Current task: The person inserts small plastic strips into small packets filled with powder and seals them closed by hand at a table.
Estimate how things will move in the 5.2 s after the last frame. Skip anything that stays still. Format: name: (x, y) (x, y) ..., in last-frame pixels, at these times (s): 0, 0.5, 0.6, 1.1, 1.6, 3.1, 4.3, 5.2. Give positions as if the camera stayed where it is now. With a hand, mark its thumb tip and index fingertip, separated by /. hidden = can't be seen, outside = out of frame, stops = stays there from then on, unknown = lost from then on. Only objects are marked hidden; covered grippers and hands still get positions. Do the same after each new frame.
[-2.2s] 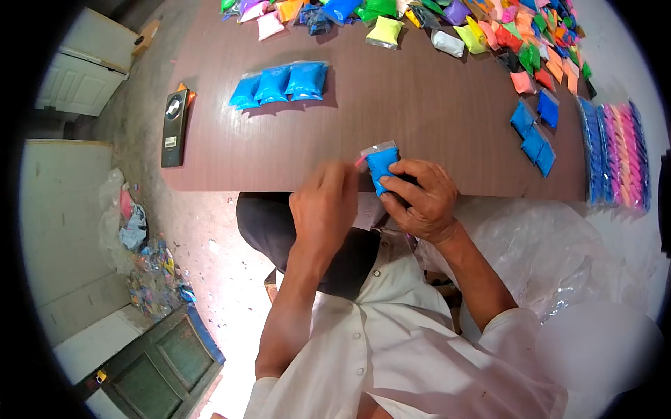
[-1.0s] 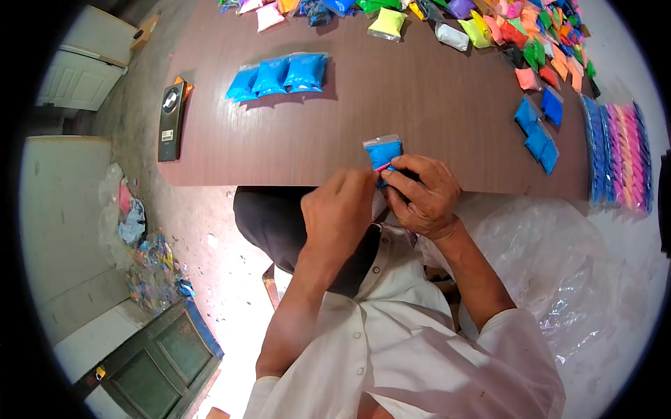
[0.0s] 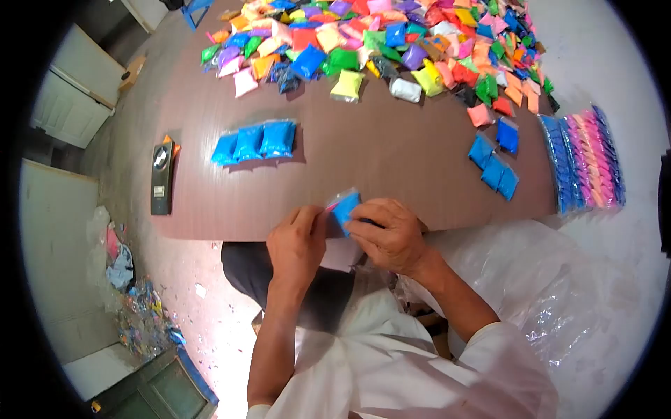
small zip bag with blue filling: (346, 211) (331, 202) (347, 201) (365, 203) (316, 220) (308, 216) (310, 204) (312, 214)
thin pink plastic tool: (327, 211) (306, 198) (312, 194) (415, 125) stops
left hand: (323, 212)/(320, 215) (301, 200)/(297, 200) (307, 197)/(302, 195) (338, 196)/(354, 210) (302, 206)/(307, 200) (295, 210)/(300, 209) (308, 218)/(305, 209) (307, 215)/(306, 203)
right hand: (358, 234)/(353, 226) (351, 223)/(343, 216) (366, 218)/(360, 209) (380, 228)/(381, 220) (312, 200)/(310, 193) (313, 210)/(315, 201) (317, 208)/(317, 192) (319, 210)/(317, 200)

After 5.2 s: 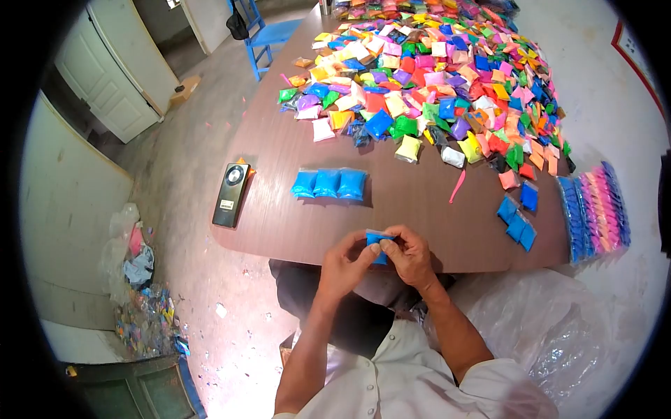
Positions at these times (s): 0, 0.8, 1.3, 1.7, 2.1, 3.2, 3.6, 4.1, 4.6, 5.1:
small zip bag with blue filling: (379, 246) (373, 253) (375, 247) (375, 245) (371, 240) (355, 226) (359, 226) (357, 227) (357, 223) (360, 232)
left hand: (376, 246)/(375, 237) (367, 241)/(368, 240) (372, 244)/(373, 240) (372, 243)/(373, 240) (370, 244)/(370, 243) (366, 235)/(362, 226) (370, 236)/(364, 228) (363, 234)/(361, 232) (354, 228)/(353, 232) (342, 225)/(343, 230)
right hand: (384, 244)/(382, 236) (378, 247)/(377, 239) (381, 243)/(381, 237) (382, 243)/(380, 235) (379, 241)/(378, 232) (364, 226)/(359, 215) (365, 224)/(358, 217) (366, 224)/(359, 218) stops

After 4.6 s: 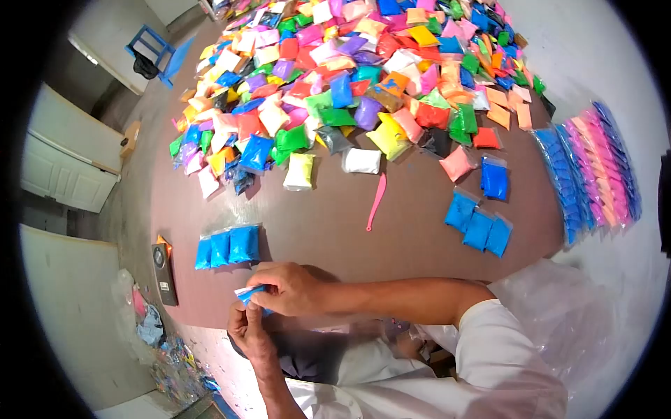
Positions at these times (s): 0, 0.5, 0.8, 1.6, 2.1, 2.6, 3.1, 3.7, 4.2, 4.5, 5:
left hand: (252, 302)/(257, 302) (241, 301)/(247, 302) (236, 299)/(244, 300) (250, 299)/(260, 301) (254, 300)/(255, 293) (258, 302)/(256, 293) (260, 302)/(255, 290) (257, 302)/(254, 294) (254, 302)/(253, 295) stops

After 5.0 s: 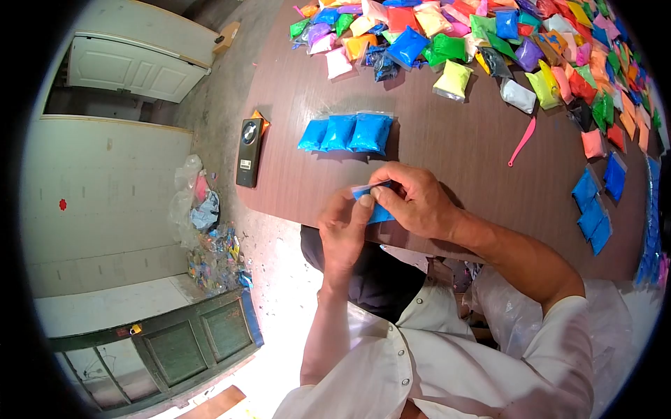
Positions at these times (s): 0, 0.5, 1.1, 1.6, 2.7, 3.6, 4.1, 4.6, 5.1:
small zip bag with blue filling: (375, 202) (371, 202) (371, 193) (370, 187) (368, 193) (368, 200) stops
left hand: (364, 196)/(368, 192) (360, 197)/(368, 197) (368, 197)/(372, 194) (370, 201)/(371, 198) (366, 198)/(368, 190) (308, 190)/(329, 200) (253, 249)/(256, 242) (242, 251)/(271, 233) (258, 239)/(270, 231)

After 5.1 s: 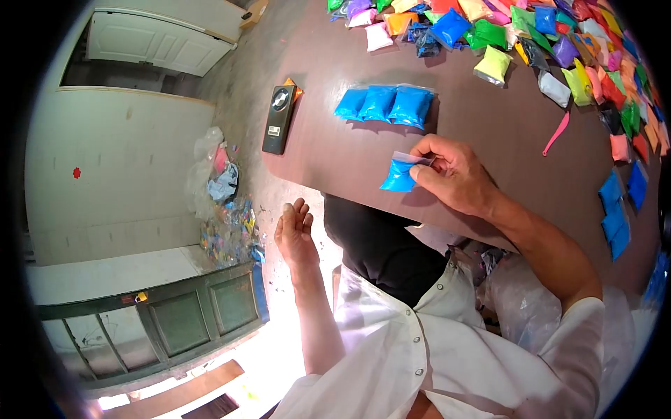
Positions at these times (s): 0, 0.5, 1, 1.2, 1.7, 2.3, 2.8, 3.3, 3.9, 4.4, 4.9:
left hand: (282, 207)/(294, 200) (314, 197)/(319, 191) (272, 204)/(303, 179) (266, 212)/(290, 191) (274, 204)/(298, 181) (290, 201)/(310, 189) (319, 197)/(323, 232) (270, 205)/(306, 220) (296, 200)/(328, 185) (359, 195)/(350, 171) (396, 194)/(392, 185)

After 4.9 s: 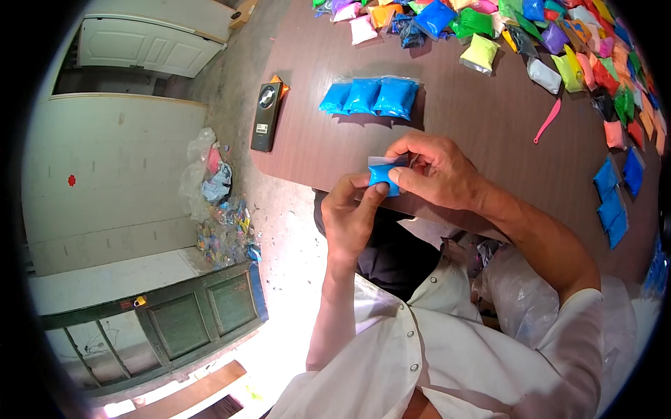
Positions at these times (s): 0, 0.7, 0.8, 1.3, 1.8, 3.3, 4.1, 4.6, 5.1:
small zip bag with blue filling: (385, 176) (384, 180) (384, 178) (381, 182) (381, 174) (387, 168) (396, 183) (395, 190) (392, 207)
left hand: (382, 186)/(379, 178) (381, 184)/(381, 175) (380, 183)/(381, 174) (372, 179)/(373, 174) (386, 181)/(385, 168) (380, 180)/(378, 170) (368, 178)/(370, 174) (371, 184)/(373, 178) (368, 191)/(370, 182)
right hand: (398, 175)/(395, 165) (397, 178)/(392, 167) (397, 177)/(391, 167) (395, 180)/(391, 167) (394, 172)/(389, 161) (404, 168)/(401, 158) (408, 170)/(408, 160) (402, 175)/(404, 162) (393, 182)/(404, 170)

